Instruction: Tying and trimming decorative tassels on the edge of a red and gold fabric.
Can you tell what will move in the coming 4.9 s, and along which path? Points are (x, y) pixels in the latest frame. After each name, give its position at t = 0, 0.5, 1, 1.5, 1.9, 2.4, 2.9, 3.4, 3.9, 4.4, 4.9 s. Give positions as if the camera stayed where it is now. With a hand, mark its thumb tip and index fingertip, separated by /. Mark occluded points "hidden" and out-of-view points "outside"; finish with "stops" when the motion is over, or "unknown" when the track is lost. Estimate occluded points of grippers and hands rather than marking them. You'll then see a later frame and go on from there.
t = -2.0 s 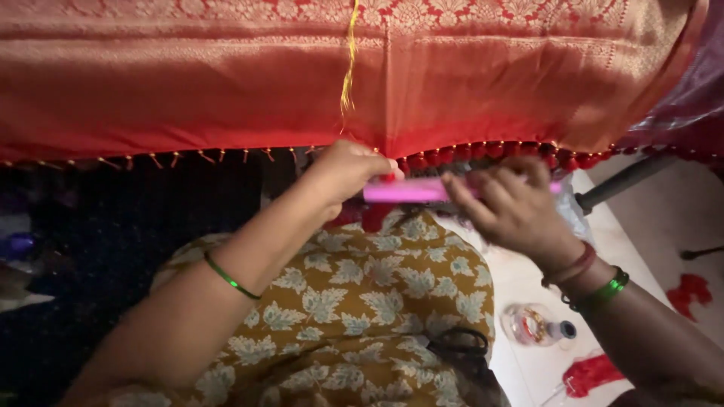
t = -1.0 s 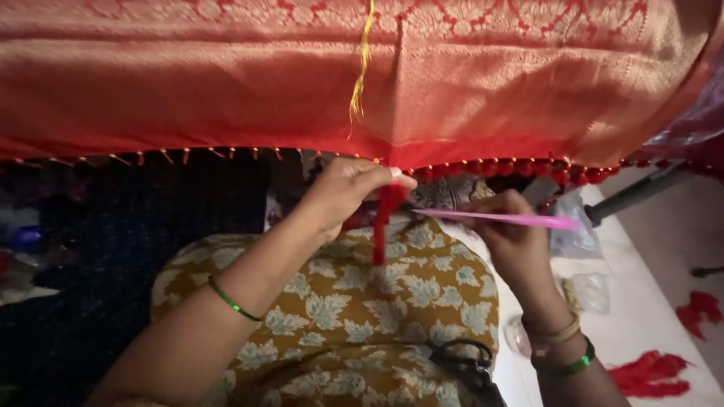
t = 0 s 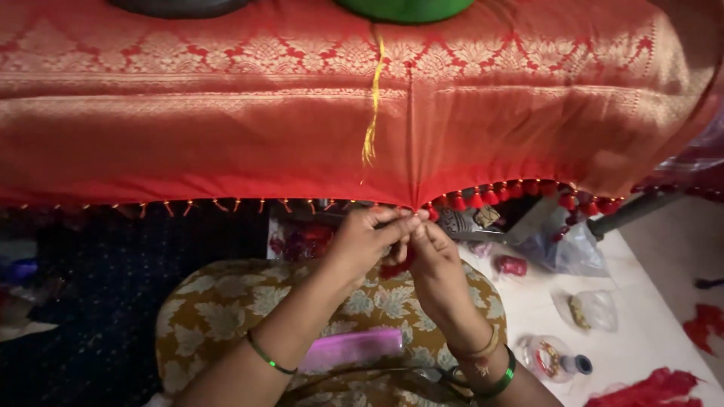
red tassel thread bundle: (397, 262) (400, 253) (410, 237) (409, 229) (394, 248) (402, 231) (393, 246) (402, 230) (394, 248) (396, 242) (404, 233)
gold thread strand: hidden hidden (383, 165) (440, 256) (419, 252) (393, 247) (408, 253) (390, 267) (388, 273) (390, 276) (396, 276)
left hand: (413, 221)/(423, 222) (415, 217)/(422, 218) (408, 221)/(410, 216) (407, 211)/(418, 213) (399, 209)/(410, 212) stops
right hand: (421, 226)/(403, 239) (434, 201)/(433, 196) (393, 181)/(385, 180) (475, 276)/(465, 269) (529, 244)/(528, 239) (403, 254)/(412, 223) (428, 267)/(425, 253) (451, 257)/(439, 240) (413, 282)/(414, 267) (411, 308)/(428, 270) (424, 301)/(418, 295)

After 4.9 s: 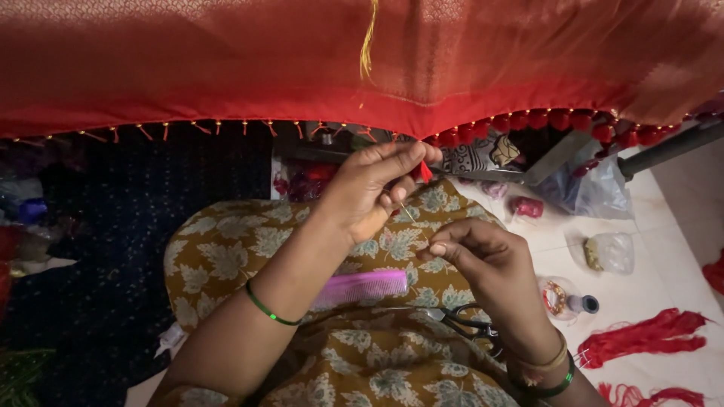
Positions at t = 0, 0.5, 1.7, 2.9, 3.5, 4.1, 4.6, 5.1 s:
red tassel thread bundle: (423, 175) (415, 174) (420, 168) (393, 203) (384, 205) (376, 207) stops
gold thread strand: (413, 222) (429, 229) hidden (417, 168) (415, 168) (413, 168) stops
left hand: (413, 148)/(427, 153) (410, 145)/(424, 151) (420, 182)/(419, 176) (401, 177)/(403, 168) (386, 168)/(386, 161) (393, 181)/(395, 170) (379, 169)/(375, 166) (394, 178)/(394, 173)
right hand: (441, 247)/(435, 242) (464, 257)/(458, 254) (424, 135)/(417, 126) (434, 177)/(431, 161) (387, 144)/(381, 136) (442, 171)/(427, 160) (375, 150)/(375, 139) (425, 162)/(426, 156)

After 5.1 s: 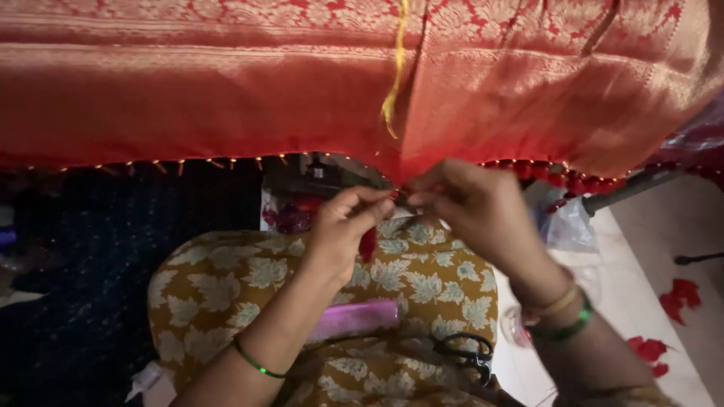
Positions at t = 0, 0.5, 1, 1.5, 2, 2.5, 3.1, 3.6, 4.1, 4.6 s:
red tassel thread bundle: (369, 239) (400, 203) (395, 216) (387, 218) (385, 218) (394, 200) (395, 199) (396, 204) (397, 208) (400, 198)
gold thread strand: (402, 199) (398, 194) (393, 189) (386, 190) (396, 192) hidden hidden hidden hidden hidden
left hand: (387, 207)/(386, 201) (390, 199)/(381, 191) (384, 178)/(379, 195) (374, 183)/(371, 195) (387, 193)/(384, 181) (399, 217)/(393, 214) (392, 213)/(391, 204) (383, 209)/(382, 201) (383, 227)/(387, 224) (404, 221)/(397, 210)
right hand: (418, 195)/(419, 189) (407, 192)/(402, 194) (411, 194)/(408, 196) (407, 197)/(406, 197) (408, 201)/(409, 199) (403, 202)/(409, 200) (414, 198)/(407, 190) (402, 207)/(392, 190) (413, 182)/(417, 180) (410, 212)/(407, 211)

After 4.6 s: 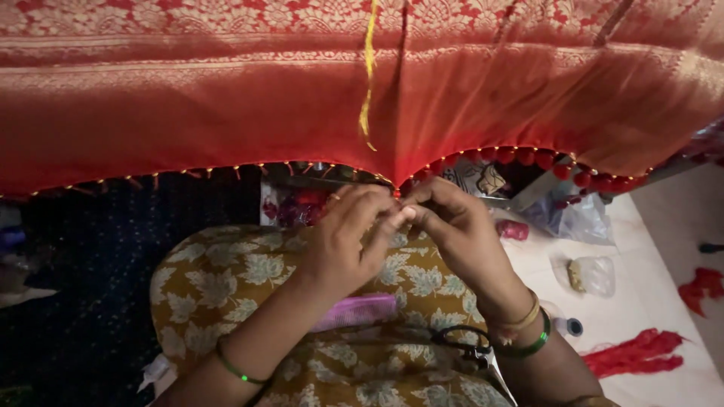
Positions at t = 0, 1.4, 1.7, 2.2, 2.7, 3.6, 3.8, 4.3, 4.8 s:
black-handled scissors: (450, 341) (450, 341) (450, 341) (450, 341) (450, 341) (450, 367) (454, 374) (462, 286) (479, 283)
red tassel thread bundle: (397, 198) hidden hidden hidden (394, 225) (373, 223) (370, 209) (374, 218) (358, 197)
gold thread strand: hidden hidden hidden (417, 214) (403, 204) hidden hidden (378, 182) hidden
left hand: (400, 222)/(392, 211) (394, 214)/(392, 206) (388, 205)/(385, 203) (399, 212)/(394, 209) (380, 193)/(380, 195) (381, 195)/(374, 197) (379, 164)/(372, 166) (368, 186)/(362, 190) (366, 166)/(359, 156)
right hand: (407, 212)/(404, 211) (414, 202)/(411, 194) (406, 206)/(401, 195) (418, 228)/(413, 208) (428, 200)/(437, 201) (449, 383)/(437, 359) (472, 395)/(468, 366) (488, 351)/(493, 345) (493, 327)/(501, 316)

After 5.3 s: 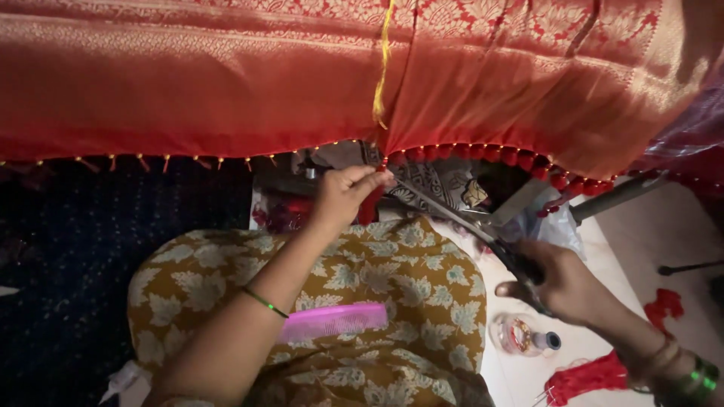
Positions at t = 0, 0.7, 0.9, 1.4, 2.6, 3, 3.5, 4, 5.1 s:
black-handled scissors: (481, 232) (451, 210) (457, 271) hidden (422, 301) stops
red tassel thread bundle: (370, 205) (373, 209) (335, 257) (320, 290) (388, 216) (396, 217) (397, 203) hidden (385, 228)
thin metal needle: hidden hidden hidden hidden (384, 190) (384, 189) hidden hidden (426, 216)
left hand: (384, 176)/(389, 176) (374, 195)/(379, 203) (335, 244)/(342, 252) (297, 299)/(308, 301) (365, 160)/(363, 160) (378, 194)/(374, 191) (381, 204)/(381, 201) (384, 202)/(380, 204) (403, 198)/(417, 208)
right hand: (493, 291)/(505, 258) (471, 251)/(486, 236) (476, 304)/(479, 289) (344, 258)/(335, 260) (401, 197)/(403, 187) (410, 196)/(396, 182) (413, 197)/(398, 183) (412, 193)/(397, 179) (428, 203)/(427, 194)

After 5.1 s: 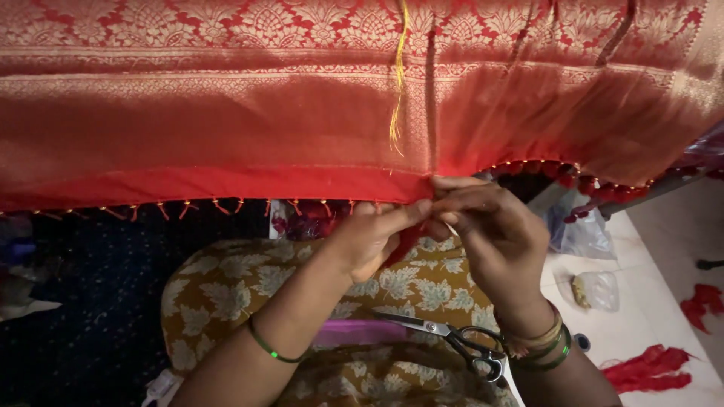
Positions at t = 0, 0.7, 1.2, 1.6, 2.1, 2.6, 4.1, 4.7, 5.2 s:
red tassel thread bundle: (405, 242) (403, 250) (407, 230) (390, 273) (395, 256) (461, 224) hidden (443, 247) (411, 218)
thin metal needle: (450, 228) (444, 203) (439, 185) (434, 195) (473, 221) (516, 249) hidden (436, 222) hidden
left hand: (423, 206)/(439, 216) (426, 200)/(435, 214) (420, 194)/(431, 201) (413, 212)/(399, 221) (420, 219)/(422, 208) (411, 213)/(416, 214) (383, 173)/(401, 178) (389, 177)/(388, 176) (392, 207)/(391, 206)
right hand: (452, 214)/(451, 205) (471, 171)/(479, 171) (465, 172)/(469, 162) (456, 184)/(463, 179) (460, 198)/(469, 199) (563, 283)/(585, 272) unknown

